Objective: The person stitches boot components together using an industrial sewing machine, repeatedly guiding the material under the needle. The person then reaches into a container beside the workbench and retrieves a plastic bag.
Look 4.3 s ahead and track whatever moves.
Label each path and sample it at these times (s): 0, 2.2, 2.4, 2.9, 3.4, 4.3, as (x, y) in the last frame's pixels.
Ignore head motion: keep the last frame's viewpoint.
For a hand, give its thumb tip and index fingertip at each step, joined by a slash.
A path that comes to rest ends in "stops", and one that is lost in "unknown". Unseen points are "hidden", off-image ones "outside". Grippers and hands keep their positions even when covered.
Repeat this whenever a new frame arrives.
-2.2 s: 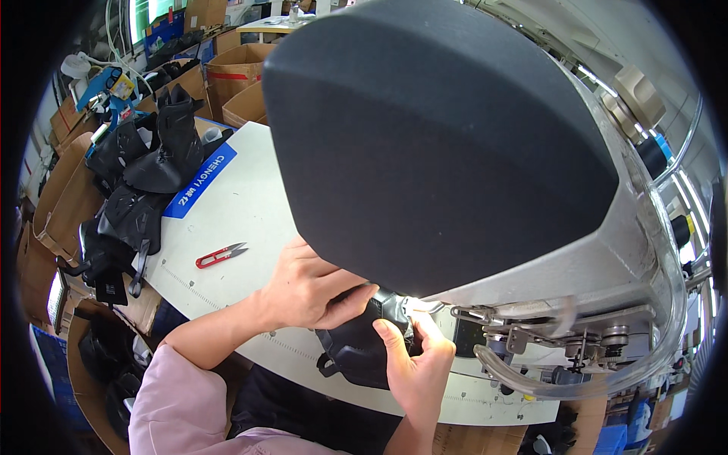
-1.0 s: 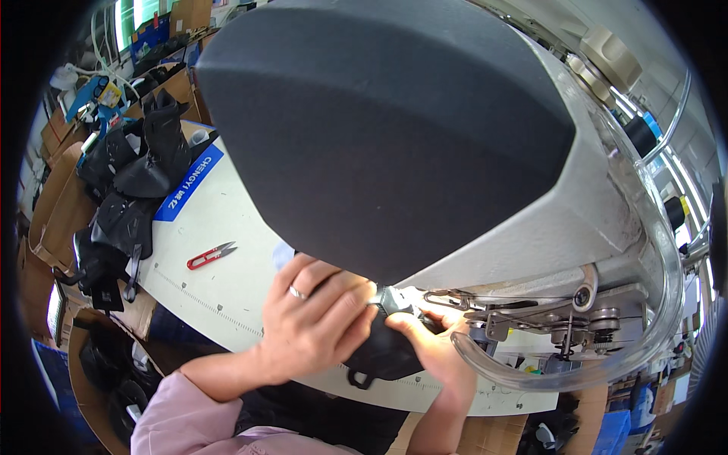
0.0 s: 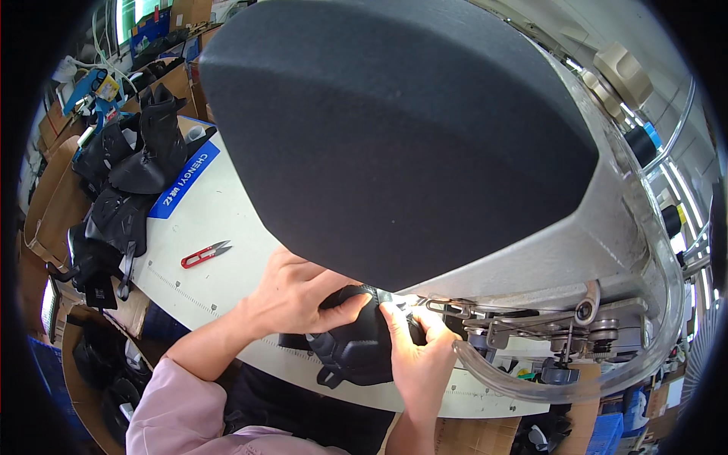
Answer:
black boot upper with strap: (347, 336) (337, 314) (337, 313) (327, 289) (328, 304) (324, 289)
left hand: (354, 295)/(355, 277) (327, 319)/(369, 309) (330, 318)/(371, 305) (344, 329)/(380, 322) (388, 353)/(405, 332) (356, 334)/(378, 322)
right hand: (389, 307)/(401, 314) (421, 297)/(448, 292) (420, 292)/(449, 283) (415, 286)/(432, 274) (416, 300)/(412, 300) (414, 296)/(417, 297)

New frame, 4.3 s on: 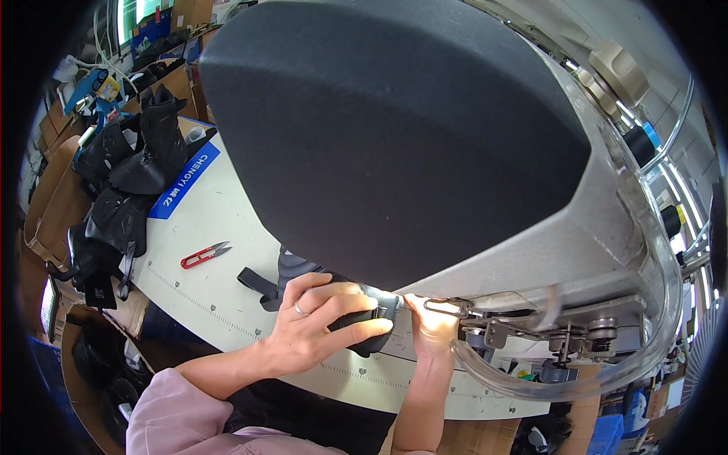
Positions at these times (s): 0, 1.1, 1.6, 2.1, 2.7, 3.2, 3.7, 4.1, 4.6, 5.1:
black boot upper with strap: (324, 290) (341, 298) (346, 303) (353, 314) (350, 306) (351, 301) stops
left hand: (356, 335)/(379, 323) (335, 296)/(363, 298) (343, 301)/(367, 299) (351, 305)/(371, 302) (346, 294)/(370, 292) (332, 288)/(368, 284) (333, 284)/(364, 279) (332, 287)/(365, 277) (337, 289)/(364, 275) (338, 287)/(365, 276)
right hand: (415, 298)/(418, 299) (394, 298)/(403, 315) (397, 300)/(405, 310) (402, 304)/(406, 314) (403, 297)/(411, 299) (404, 296)/(415, 300) (407, 296)/(425, 291) (405, 301)/(424, 294) (407, 302)/(422, 295) (423, 307)/(427, 303)

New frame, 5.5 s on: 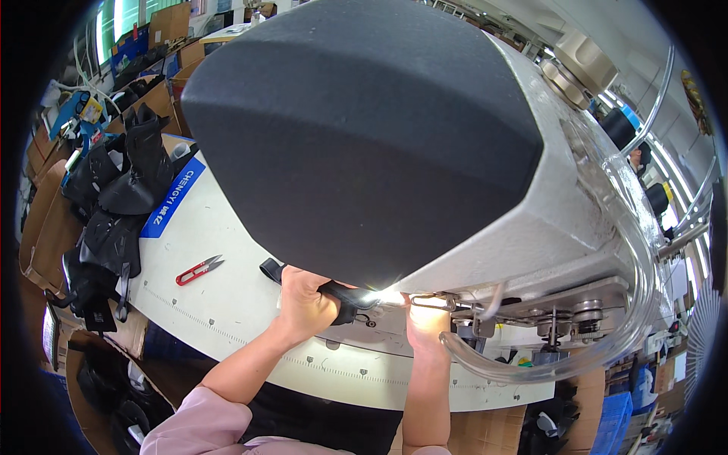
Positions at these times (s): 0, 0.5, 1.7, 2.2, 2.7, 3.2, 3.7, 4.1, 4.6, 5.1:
black boot upper with strap: (347, 300) (350, 312) (343, 313) (343, 303) (344, 302) (345, 298) (347, 300) (296, 253) (222, 286) (325, 382)
left hand: (330, 285)/(358, 274) (342, 320)/(350, 319) (342, 303)/(350, 300) (337, 290)/(359, 286) (327, 286)/(362, 279) (327, 285)/(360, 276) (329, 288)/(364, 281) (271, 218)/(286, 190) (130, 235)/(135, 177) (331, 353)/(304, 330)
right hand: (420, 296)/(426, 290) (415, 295)/(421, 292) (400, 291)/(404, 295) (395, 289)/(401, 293) (397, 290)/(405, 292) (405, 286)/(411, 280) (403, 285)/(408, 288) (414, 289)/(415, 289) (235, 347)/(240, 342) (370, 340)/(369, 343)

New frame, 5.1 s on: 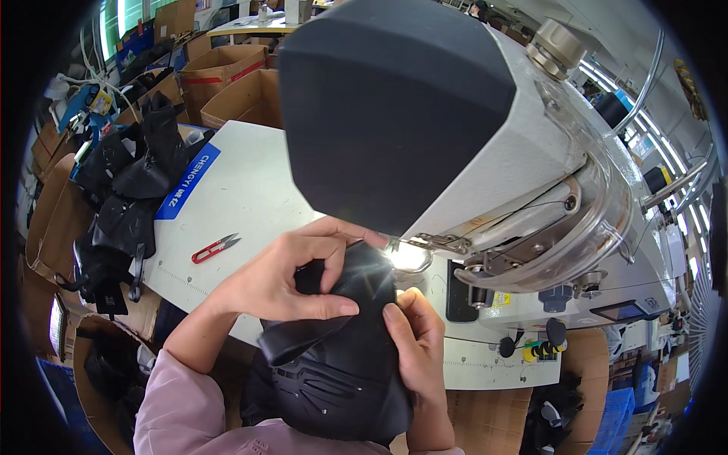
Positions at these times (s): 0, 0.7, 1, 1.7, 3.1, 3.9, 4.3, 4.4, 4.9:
black boot upper with strap: (341, 347) (332, 331) (325, 321) (329, 318) (340, 323) (349, 327) (426, 341) (440, 335) (431, 354)
red thread snips: (215, 248) (215, 248) (215, 248) (215, 248) (215, 248) (215, 248) (219, 253) (222, 250) (335, 360)
left hand: (350, 314)/(323, 293) (374, 251)/(368, 234) (380, 242)/(375, 226) (367, 241)/(370, 223) (352, 226)/(361, 205) (336, 245)/(344, 223) (223, 259)/(223, 246) (225, 255)/(227, 247) (337, 366)/(332, 356)
right hand: (385, 307)/(383, 311) (382, 293)/(382, 297) (382, 284)/(386, 274) (383, 283)/(387, 276) (397, 285)/(389, 285) (374, 320)/(378, 309) (387, 389)/(397, 376) (388, 373)/(392, 369) (375, 380)/(376, 384)

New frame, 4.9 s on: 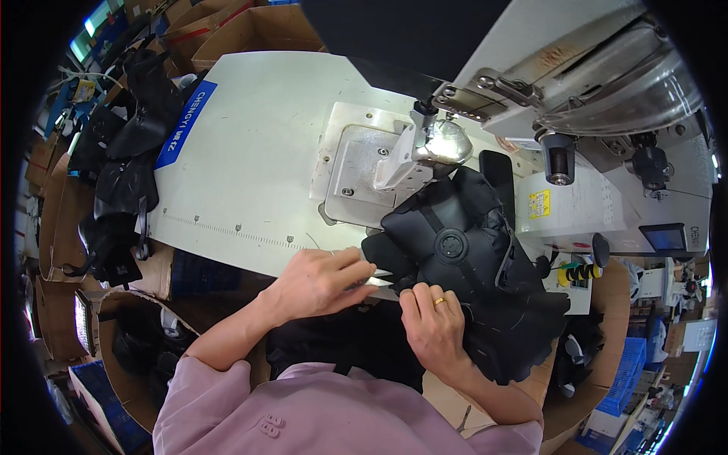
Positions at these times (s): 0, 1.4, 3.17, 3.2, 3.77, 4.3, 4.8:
black boot upper with strap: (472, 267) (467, 297) (602, 417) (610, 411) hidden hidden hidden
red thread snips: (366, 279) (436, 219) (267, 146) (272, 149) (224, 134) stops
black boot upper with strap: (148, 111) (148, 111) hidden hidden (148, 140) (166, 100) (334, 240)
left hand: (369, 286)/(363, 275) (435, 229)/(437, 213) (268, 175)/(266, 145) (268, 172)/(267, 143) (141, 144)/(123, 135) (192, 83)/(178, 84) (264, 158)/(275, 133)
right hand: (412, 301)/(413, 305) (445, 362)/(441, 354) (613, 421)/(618, 436) (619, 418)/(625, 435) (481, 254)/(495, 239) (339, 252)/(386, 176) (401, 206)/(405, 181)

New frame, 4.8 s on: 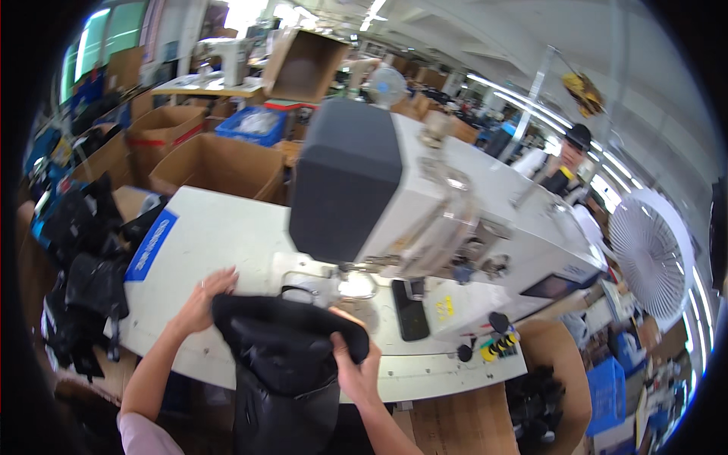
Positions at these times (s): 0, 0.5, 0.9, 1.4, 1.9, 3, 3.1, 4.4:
black boot upper with strap: (287, 364) (242, 367) (266, 387) (296, 374) (315, 365) (312, 345) stops
left hand: (224, 296)/(233, 276) (169, 286)/(206, 269) (257, 336)/(241, 323) (317, 336)/(318, 323) (328, 330)/(302, 320) (334, 299)/(329, 266) (334, 297)/(329, 267) (334, 299)/(332, 274)
right hand: (336, 333)/(336, 316) (267, 298)/(260, 290) (296, 335)/(285, 339) (309, 358)/(305, 339) (335, 330)/(332, 329) (343, 328)/(337, 324) stops

